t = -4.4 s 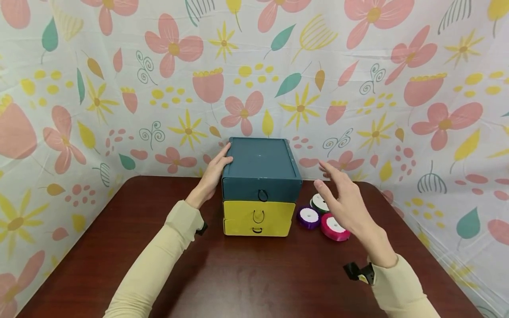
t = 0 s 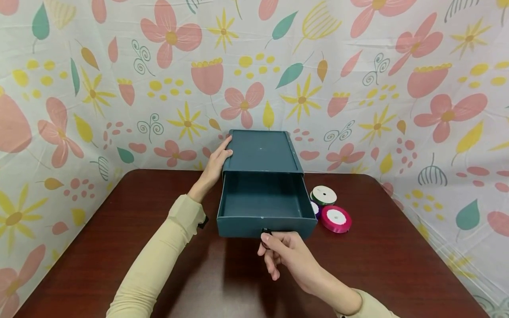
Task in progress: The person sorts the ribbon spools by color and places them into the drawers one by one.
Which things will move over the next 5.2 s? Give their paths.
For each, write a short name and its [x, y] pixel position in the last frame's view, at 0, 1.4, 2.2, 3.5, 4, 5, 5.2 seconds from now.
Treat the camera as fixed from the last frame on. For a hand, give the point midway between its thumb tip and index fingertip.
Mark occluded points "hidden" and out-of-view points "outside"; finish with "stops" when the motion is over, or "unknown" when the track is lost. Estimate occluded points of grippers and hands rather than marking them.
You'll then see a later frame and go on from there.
pink ribbon spool: [336, 219] [336, 219] [333, 218] [330, 210] [326, 196] [295, 186] [286, 191]
right hand: [269, 246] [344, 186] [335, 211] [335, 206] [331, 193] [295, 185] [286, 192]

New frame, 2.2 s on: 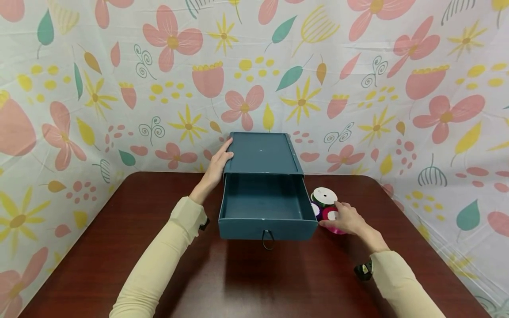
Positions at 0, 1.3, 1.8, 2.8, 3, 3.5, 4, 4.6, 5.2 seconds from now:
pink ribbon spool: [334, 219] [330, 211] [326, 196] [295, 186] [286, 192] [273, 194] [267, 194] stops
right hand: [336, 213] [336, 207] [331, 193] [295, 186] [286, 192] [272, 196] [268, 194] [277, 199] [264, 290]

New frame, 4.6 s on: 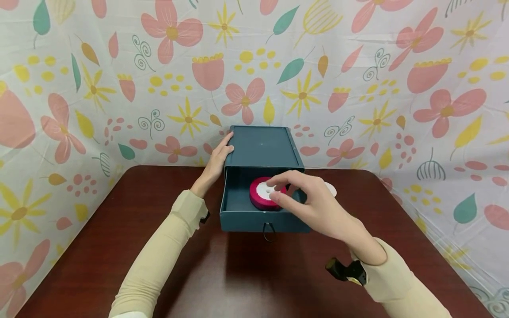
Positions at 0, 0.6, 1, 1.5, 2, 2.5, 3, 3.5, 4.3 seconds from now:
teal drawer: [266, 211] [266, 211] [266, 211] [268, 210] [269, 210] [268, 208] [267, 201] [267, 193] [265, 183]
right hand: [278, 193] [266, 282] [262, 260] [265, 243] [274, 242] [276, 238] [276, 227] [275, 216] [273, 200]

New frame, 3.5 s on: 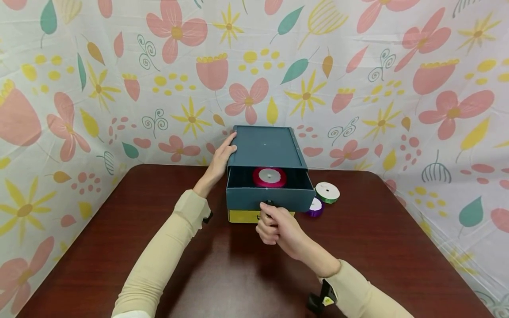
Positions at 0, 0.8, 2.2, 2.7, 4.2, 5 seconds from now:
teal drawer: [270, 193] [268, 183] [267, 179] stops
yellow drawer: [254, 213] [254, 213] [254, 213] [265, 201] [265, 210] [266, 218]
right hand: [278, 216] [276, 201] [262, 229] [262, 209] [267, 226] [269, 239]

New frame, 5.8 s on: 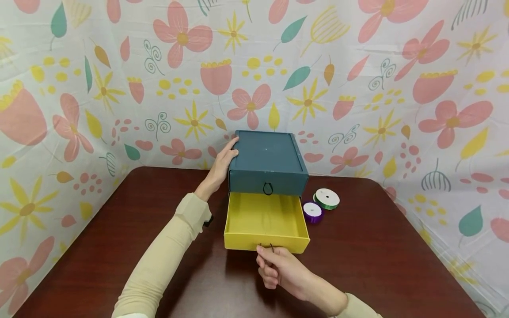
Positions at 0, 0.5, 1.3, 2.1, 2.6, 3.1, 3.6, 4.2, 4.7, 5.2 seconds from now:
purple ribbon spool: [313, 212] [313, 212] [313, 212] [310, 208] [310, 208] [309, 211] [310, 215] [315, 210] [315, 207] [290, 213]
right hand: [270, 258] [269, 265] [325, 225] [312, 204] [313, 206] [311, 210] [311, 213] [316, 209] [314, 207] [289, 214]

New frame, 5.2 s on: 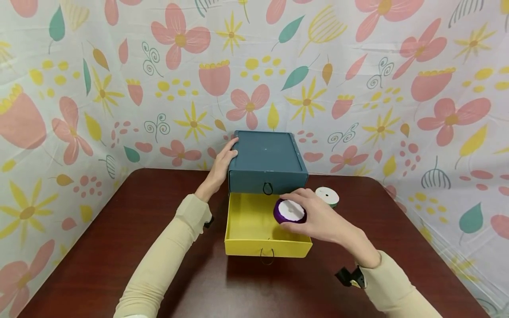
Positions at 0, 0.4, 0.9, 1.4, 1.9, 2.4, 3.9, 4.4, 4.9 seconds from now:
purple ribbon spool: [290, 212] [273, 214] [267, 215] stops
right hand: [289, 213] [273, 216] [268, 217] [271, 210] [264, 263] [255, 312] [268, 260] [268, 256] [268, 251]

